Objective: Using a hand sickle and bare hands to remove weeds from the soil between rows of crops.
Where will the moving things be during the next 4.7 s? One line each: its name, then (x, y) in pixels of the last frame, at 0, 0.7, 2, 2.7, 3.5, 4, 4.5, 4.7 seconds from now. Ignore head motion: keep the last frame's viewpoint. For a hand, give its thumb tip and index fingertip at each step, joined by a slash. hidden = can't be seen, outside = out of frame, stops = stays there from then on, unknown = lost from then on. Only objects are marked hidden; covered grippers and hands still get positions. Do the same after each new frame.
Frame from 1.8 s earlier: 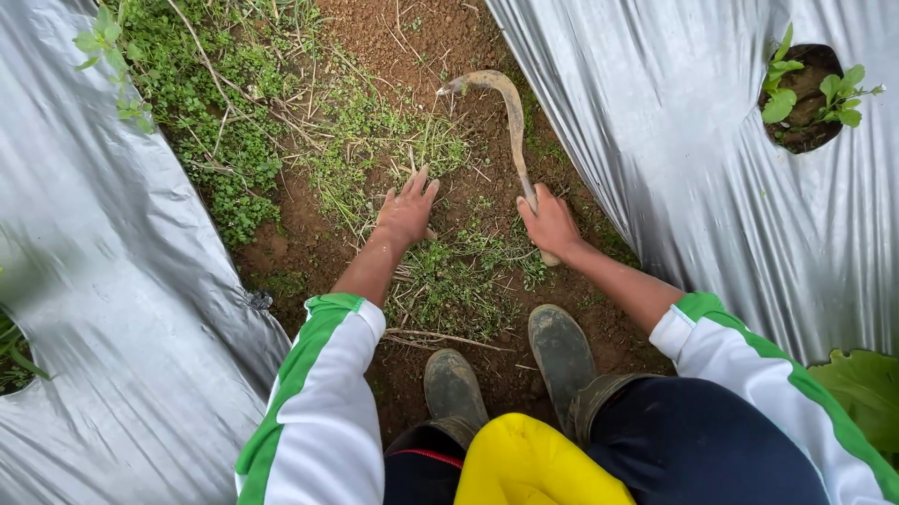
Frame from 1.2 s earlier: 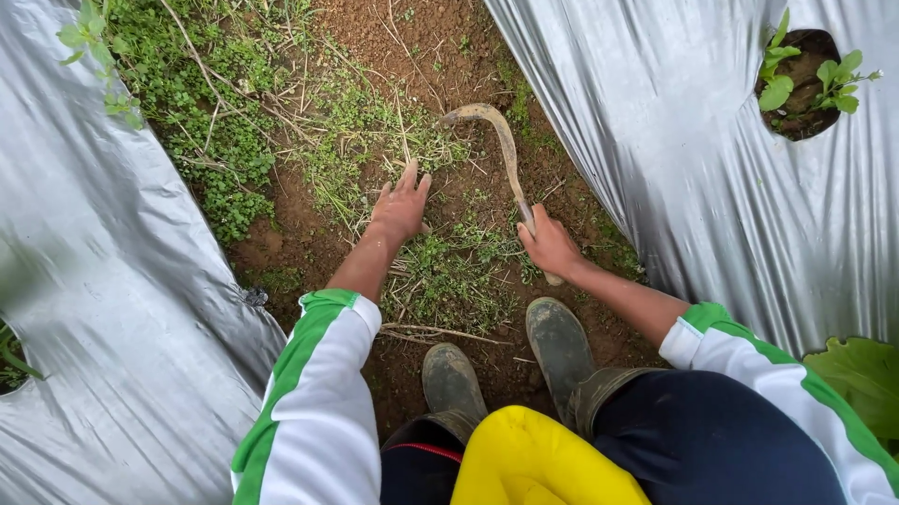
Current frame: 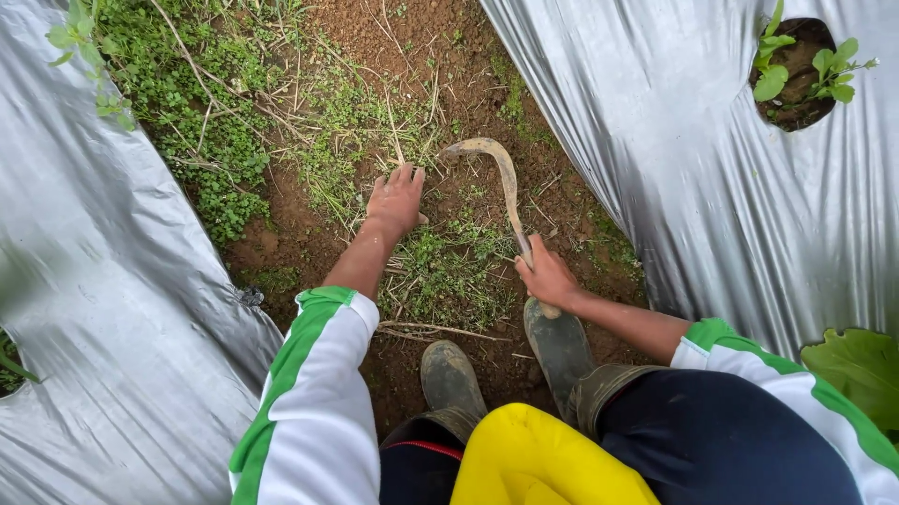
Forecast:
curved hand sickle with wooden handle: (513, 210) (519, 214) (513, 232) (520, 212) (523, 111) (503, 169) (485, 186) (491, 161)
left hand: (425, 223)/(421, 173) (426, 217)/(422, 170) (441, 190)/(445, 152) (462, 190)/(456, 137) (440, 221)/(440, 197) (427, 225)/(416, 178) (424, 227)/(408, 182) (423, 228)/(408, 183)
right hand: (517, 260)/(524, 252) (522, 261)/(527, 257) (519, 275)/(525, 266) (522, 255)/(530, 242) (513, 171)/(521, 160) (507, 223)/(513, 214) (496, 234)/(500, 229) (502, 215)/(506, 214)

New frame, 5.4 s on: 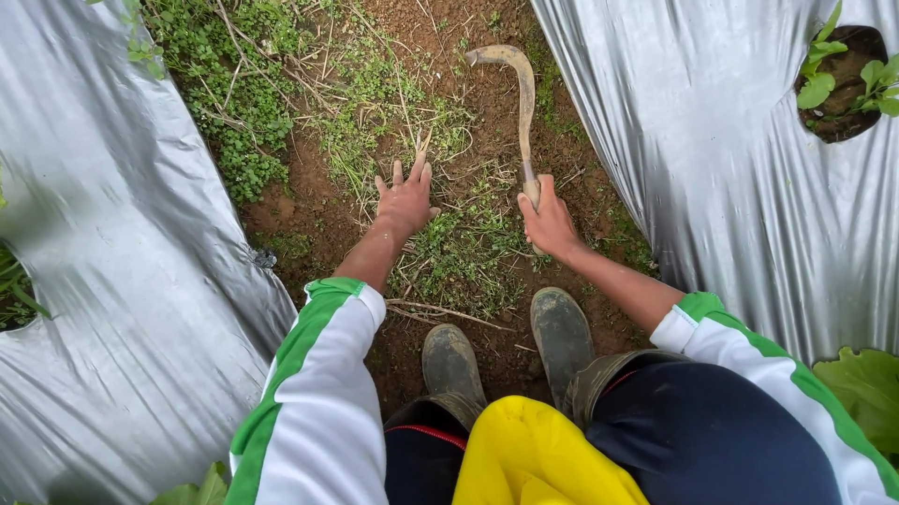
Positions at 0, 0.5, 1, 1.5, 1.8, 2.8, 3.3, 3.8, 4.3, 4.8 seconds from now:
curved hand sickle with wooden handle: (525, 133) (517, 179) (506, 162) (514, 219) (523, 213) (544, 145) (532, 164) (512, 191) (507, 212) (536, 207)
left hand: (438, 213)/(427, 169) (437, 213)/(427, 170) (438, 215)/(427, 168) (462, 183)/(459, 139) (466, 162)/(458, 116) (440, 199)/(430, 199) (435, 198)/(429, 175) (432, 199)/(427, 172) (434, 193)/(433, 147) (452, 179)/(452, 124)
right hand: (521, 196)/(528, 185) (516, 233)/(520, 229) (512, 216)/(518, 206) (524, 270)/(530, 262) (530, 267)/(534, 260) (527, 213)/(534, 207) (521, 223)/(527, 215) (512, 242)/(518, 235) (511, 264)/(516, 256) (532, 266)/(537, 257)

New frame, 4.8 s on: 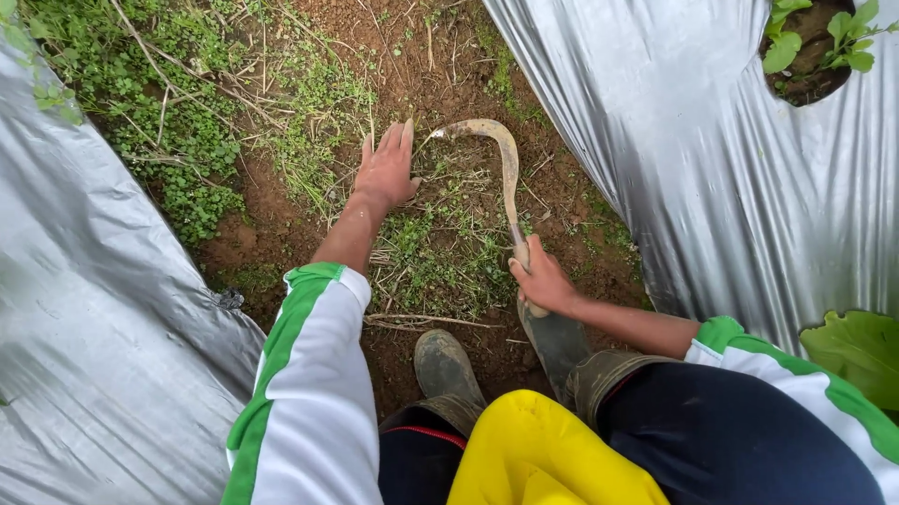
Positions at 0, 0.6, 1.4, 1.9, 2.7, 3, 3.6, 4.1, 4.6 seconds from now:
curved hand sickle with wooden handle: (510, 202) (503, 214) (493, 210) (489, 230) (474, 212) (486, 143) (478, 160) (475, 214) (476, 214)
left hand: (419, 184)/(411, 126) (412, 195)/(419, 153) (416, 210)/(403, 200) (395, 201)/(386, 198) (382, 227)/(370, 179) (383, 231)/(373, 183) (376, 239)/(373, 180) (388, 234)/(365, 175) (388, 236)/(369, 176)
right hand: (512, 264)/(517, 253) (510, 272)/(516, 257) (504, 267)/(506, 252) (501, 283)/(503, 270) (483, 261)/(488, 247) (479, 213)/(483, 199) (483, 225)/(486, 213) (495, 267)/(495, 255) (494, 269)/(498, 251)

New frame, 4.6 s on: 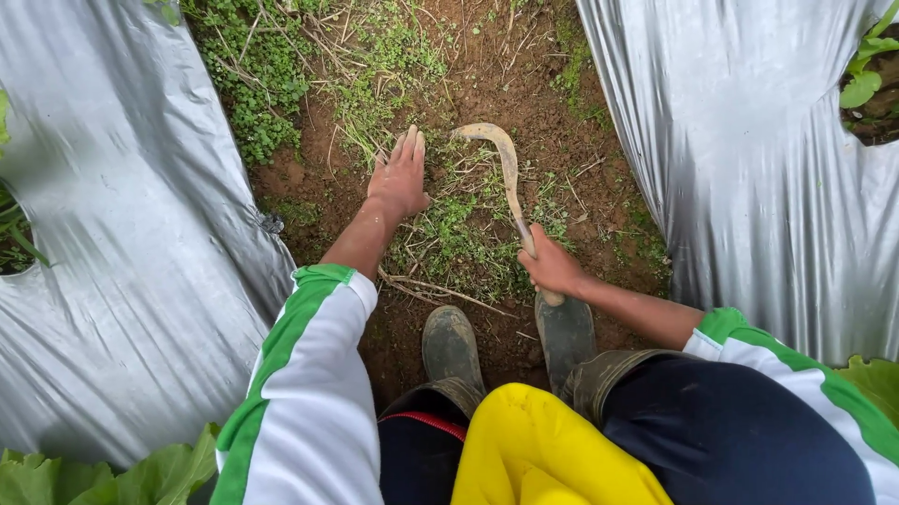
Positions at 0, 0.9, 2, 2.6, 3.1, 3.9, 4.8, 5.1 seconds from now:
curved hand sickle with wooden handle: (513, 198) (509, 204) (518, 254) (586, 156) (524, 130) (570, 152) (568, 245) (548, 238)
pile of cut weeds and dry twigs: (464, 231) (464, 231) (437, 235) (471, 203) (468, 203) (467, 196) stops
left hand: (425, 199)/(420, 137) (424, 206)/(419, 184) unknown
right hand: (520, 254)/(526, 239) (526, 250)/(528, 237) (467, 300)/(505, 294) (587, 156)/(585, 147) (540, 145)/(539, 136) (581, 136)/(584, 126) (567, 261)/(579, 256) (547, 236)/(563, 237)

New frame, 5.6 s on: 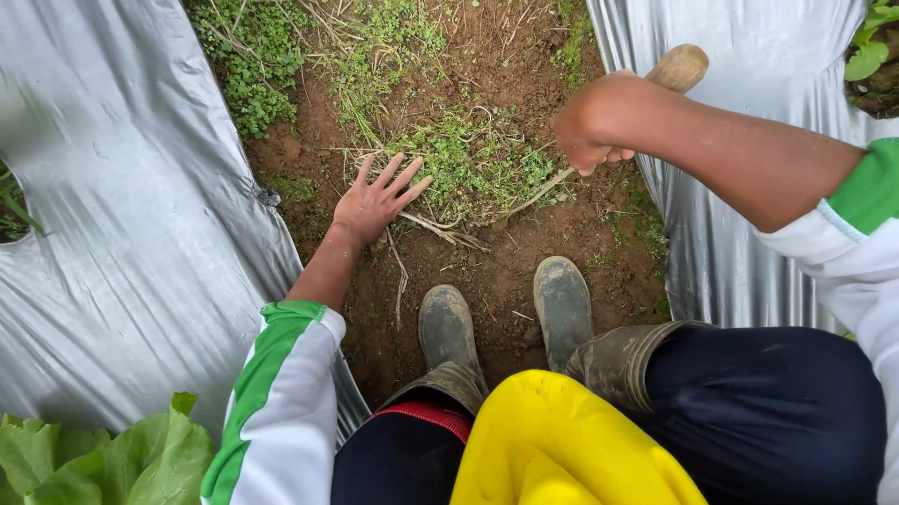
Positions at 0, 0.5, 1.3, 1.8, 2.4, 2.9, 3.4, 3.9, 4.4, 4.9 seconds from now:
curved hand sickle with wooden handle: (579, 166) (558, 139) (556, 236) (520, 144) (614, 113) (556, 187) (505, 210) (525, 202) (530, 203) (504, 207)
pile of cut weeds and dry twigs: (461, 168) (466, 162) (466, 162) (457, 144) (471, 136) (471, 136) (471, 136) (452, 138) stops
left hand: (382, 240)/(427, 178) (433, 214)/(430, 163) (439, 208)/(426, 148) (431, 187)/(417, 141) (448, 185)/(427, 138) (445, 168)/(423, 117) (445, 188)/(421, 113) (359, 125)/(382, 108) (392, 153)/(393, 148) (393, 148)/(407, 133)
right hand: (584, 164)/(611, 164) (556, 163)/(574, 150) (555, 236)/(563, 236) (535, 141)/(546, 148) (623, 137)/(635, 125) (542, 208)/(551, 209) (495, 233)/(503, 229) (510, 226)/(524, 221) (515, 230)/(529, 225) (491, 233)/(497, 231)

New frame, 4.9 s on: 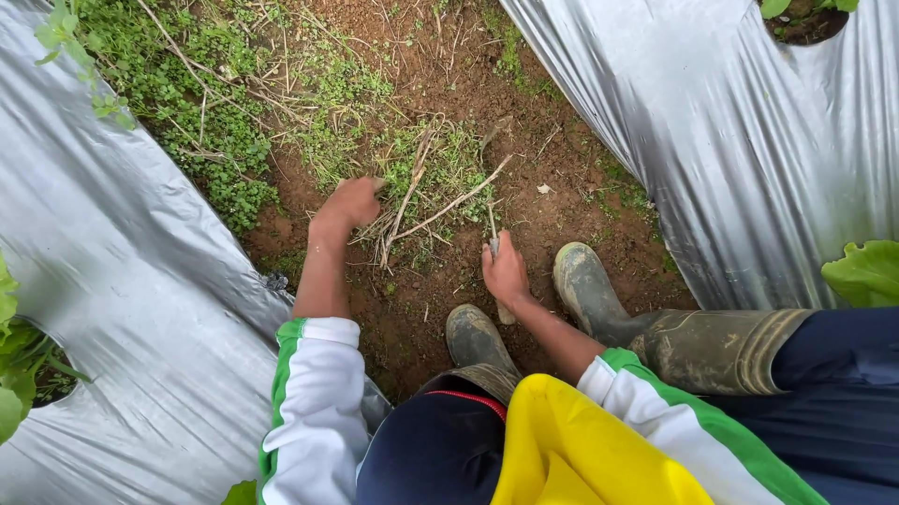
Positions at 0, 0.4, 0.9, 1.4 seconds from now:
curved hand sickle with wooden handle: (492, 222) (486, 227) (469, 221) (437, 225)
pile of cut weeds and dry twigs: (428, 182) (432, 175) (425, 170) (405, 169)
left hand: (374, 204)/(382, 185) (450, 200)/(398, 147) (448, 222)/(394, 155) (430, 214)/(373, 179)
right hand: (487, 250)/(493, 246) (483, 250)/(493, 241) (462, 252)/(475, 232) (432, 256)/(427, 241)

